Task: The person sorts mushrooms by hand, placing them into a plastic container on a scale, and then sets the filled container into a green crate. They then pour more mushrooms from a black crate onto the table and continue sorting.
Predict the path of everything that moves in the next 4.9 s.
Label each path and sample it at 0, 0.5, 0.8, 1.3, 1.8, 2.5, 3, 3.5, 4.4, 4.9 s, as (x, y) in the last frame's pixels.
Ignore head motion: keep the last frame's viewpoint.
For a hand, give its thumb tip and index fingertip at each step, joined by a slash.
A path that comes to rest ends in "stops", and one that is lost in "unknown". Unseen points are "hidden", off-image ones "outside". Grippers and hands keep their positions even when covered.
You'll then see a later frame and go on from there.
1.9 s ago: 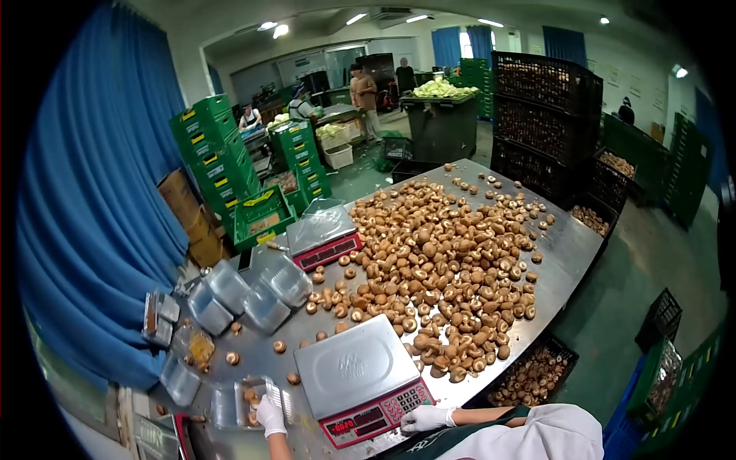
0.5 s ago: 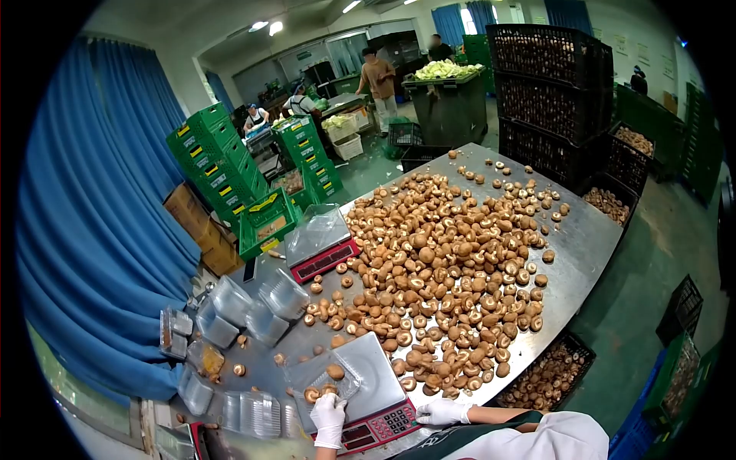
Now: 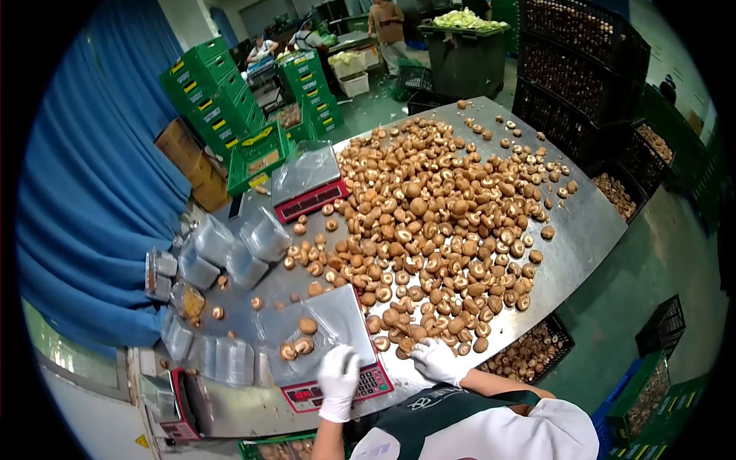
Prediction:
brown mushroom: hidden hidden hidden hidden hidden hidden hidden (430, 333) (411, 347) (428, 331)
orange-brown mushroom: hidden hidden hidden hidden hidden hidden hidden (428, 307) (409, 331) (432, 313)
large round brown mushroom: hidden hidden hidden hidden hidden hidden hidden hidden (395, 290) (426, 279)
left hand: (358, 358)/(352, 351) (425, 342)/(403, 319) (447, 328)/(440, 308) (400, 322)/(391, 310) (389, 304)/(385, 293) (391, 303)/(380, 293) (414, 301)/(412, 295) (416, 311)/(426, 306) (397, 327)/(404, 318) (421, 305)/(430, 299)
right hand: (415, 364)/(412, 356) (427, 336)/(424, 326) (444, 314)/(442, 291) (477, 282)/(478, 271) (463, 291)/(460, 285) (432, 320)/(431, 312) (435, 296)/(431, 287) (431, 314)/(424, 295) (395, 298)/(392, 283) (434, 286)/(426, 266)

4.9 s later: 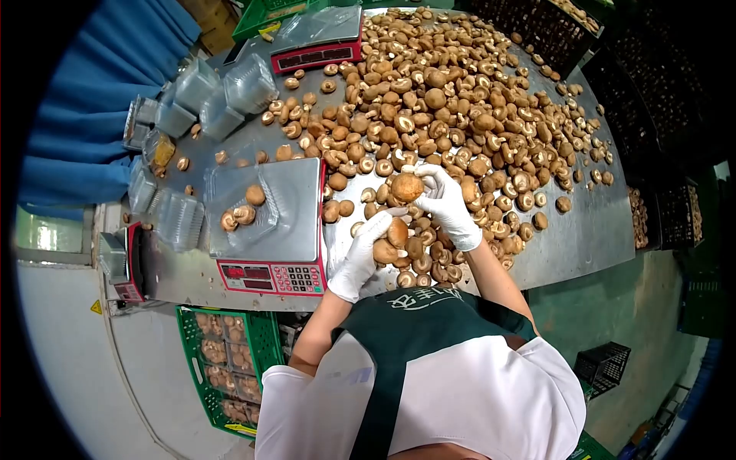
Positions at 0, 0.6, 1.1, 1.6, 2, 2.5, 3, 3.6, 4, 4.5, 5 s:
brown mushroom: (384, 252) (370, 256) hidden hidden hidden hidden hidden hidden hidden hidden hidden
orange-brown mushroom: (397, 232) (375, 240) (383, 250) (383, 250) hidden hidden hidden hidden hidden hidden hidden
large round brown mushroom: (406, 187) (406, 224) hidden hidden hidden hidden hidden hidden hidden hidden hidden
round tan mushroom: hidden hidden hidden (383, 184) (395, 197) (235, 185) hidden hidden hidden hidden hidden
left hand: (388, 218)/(403, 213) (376, 228)/(382, 216) (353, 170)/(351, 162) (369, 186)/(374, 179) (380, 216)/(386, 194) (247, 194)/(228, 173) (262, 211)/(252, 174) (439, 227)/(438, 186) stops
right hand: (413, 200)/(414, 171) (414, 226)/(405, 211) (412, 224)/(406, 215) (401, 210)/(402, 180) (396, 214)/(397, 182) (481, 205)/(486, 186) (575, 230)/(580, 231) unknown

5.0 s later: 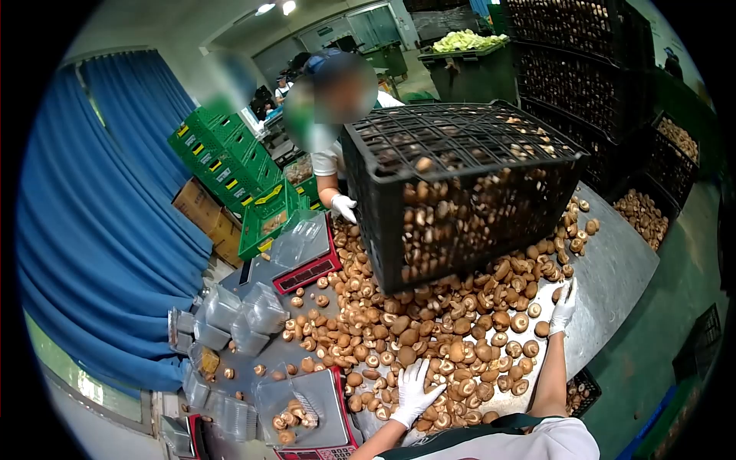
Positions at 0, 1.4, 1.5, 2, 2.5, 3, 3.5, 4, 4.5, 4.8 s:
brown mushroom with white stem: hidden hidden hidden hidden hidden hidden (564, 346) (573, 336) (556, 290) (539, 281)
left hand: (444, 385)/(426, 361) (500, 388)/(506, 359) (500, 388)/(505, 359) (497, 387)/(506, 357) (493, 377)/(496, 360) (438, 374)/(439, 363) (416, 383)/(410, 365) (412, 392)/(408, 375) (410, 392)/(410, 380) (416, 392)/(415, 382)
right hand: (565, 285)/(573, 278) (568, 291)/(577, 280) (569, 290)/(577, 280) (570, 291)/(578, 282) (571, 291)/(578, 285) (571, 300)/(574, 292) (572, 336)/(584, 328) (575, 336)/(574, 327) (564, 271)/(555, 274) (540, 285)/(548, 270)

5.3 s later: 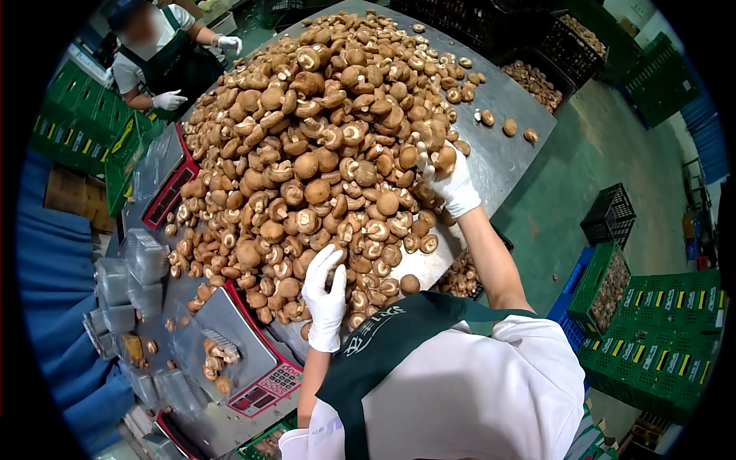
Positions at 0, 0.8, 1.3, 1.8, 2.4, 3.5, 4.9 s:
brown mushroom with white stem: (444, 160) (352, 266) (334, 292) (343, 302) (327, 306) hidden hidden
round brown mushroom: hidden (443, 217) (429, 219) (341, 254) (305, 294) (182, 382) hidden
large brown mushroom: hidden hidden hidden hidden hidden (223, 299) (213, 366)
left hand: (341, 268)/(337, 254) (341, 263)/(356, 254) (315, 279)/(334, 277) (324, 274)/(344, 256) (301, 275)/(316, 256) (195, 373)/(188, 370) (174, 371)/(171, 364)
right hand: (446, 138)/(421, 136) (384, 259)/(390, 262) (425, 225)/(423, 216) (360, 258)/(342, 227) (308, 185)/(295, 172) (216, 302)/(209, 289) (258, 299)/(256, 284)

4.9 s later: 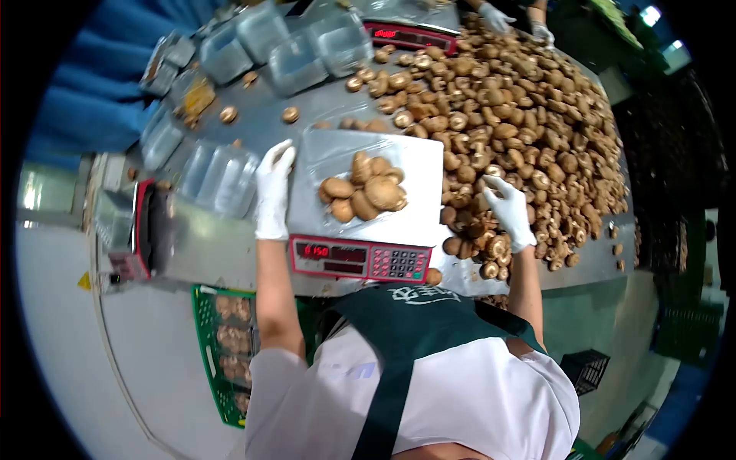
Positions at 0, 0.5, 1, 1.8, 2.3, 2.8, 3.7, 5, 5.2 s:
clear plastic clamshell container: (353, 179) (353, 179) (353, 179) (353, 179) (364, 169) (365, 188) (376, 256) (243, 320) (226, 304)
left hand: (291, 151)/(289, 142) (370, 183)/(364, 150) (343, 170)/(347, 142) (357, 238)/(359, 219) (250, 185)/(251, 173) (318, 211)/(295, 186) (329, 264)/(312, 245) (229, 346)/(233, 337) (226, 320)/(222, 330)
right hand: (484, 189)/(487, 177) (463, 181)/(462, 164) (475, 147)/(476, 130) (387, 165)/(383, 153) (401, 105)/(401, 101) (422, 182)/(422, 164) (416, 222)/(415, 223) (352, 309)/(348, 304) (352, 298)/(350, 293)

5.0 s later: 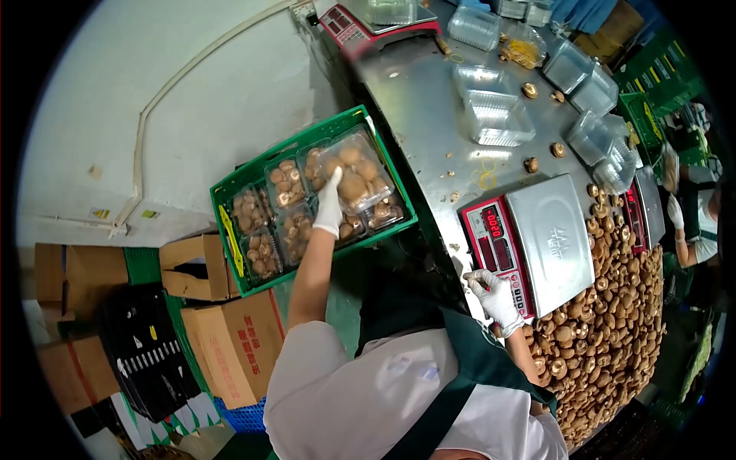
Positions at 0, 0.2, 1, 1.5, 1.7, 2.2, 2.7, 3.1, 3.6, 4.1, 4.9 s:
clear plastic clamshell container: (357, 172) (352, 148) hidden hidden hidden hidden hidden hidden hidden hidden hidden
clear plastic clamshell container: (492, 106) (492, 106) (494, 106) (520, 58) (568, 136) (568, 232) stops
left hand: (340, 169)/(342, 170) (349, 154)/(328, 153) (505, 137)/(502, 130) (527, 96)/(526, 90) (562, 176)/(565, 173) (554, 275)/(564, 261) (587, 354)/(593, 345) (576, 360)/(582, 350) (585, 371)/(579, 368) (572, 360)/(574, 365) (585, 377)/(589, 366)
right hand: (470, 282)/(469, 276) (483, 278)/(482, 273) (529, 319)/(527, 316) (532, 342)/(531, 339) (539, 349)/(537, 344) (552, 376)/(551, 373) (588, 374)/(600, 372) (594, 406)/(596, 398) (587, 387)/(596, 378) (599, 382)/(608, 377) (634, 368)/(644, 358)

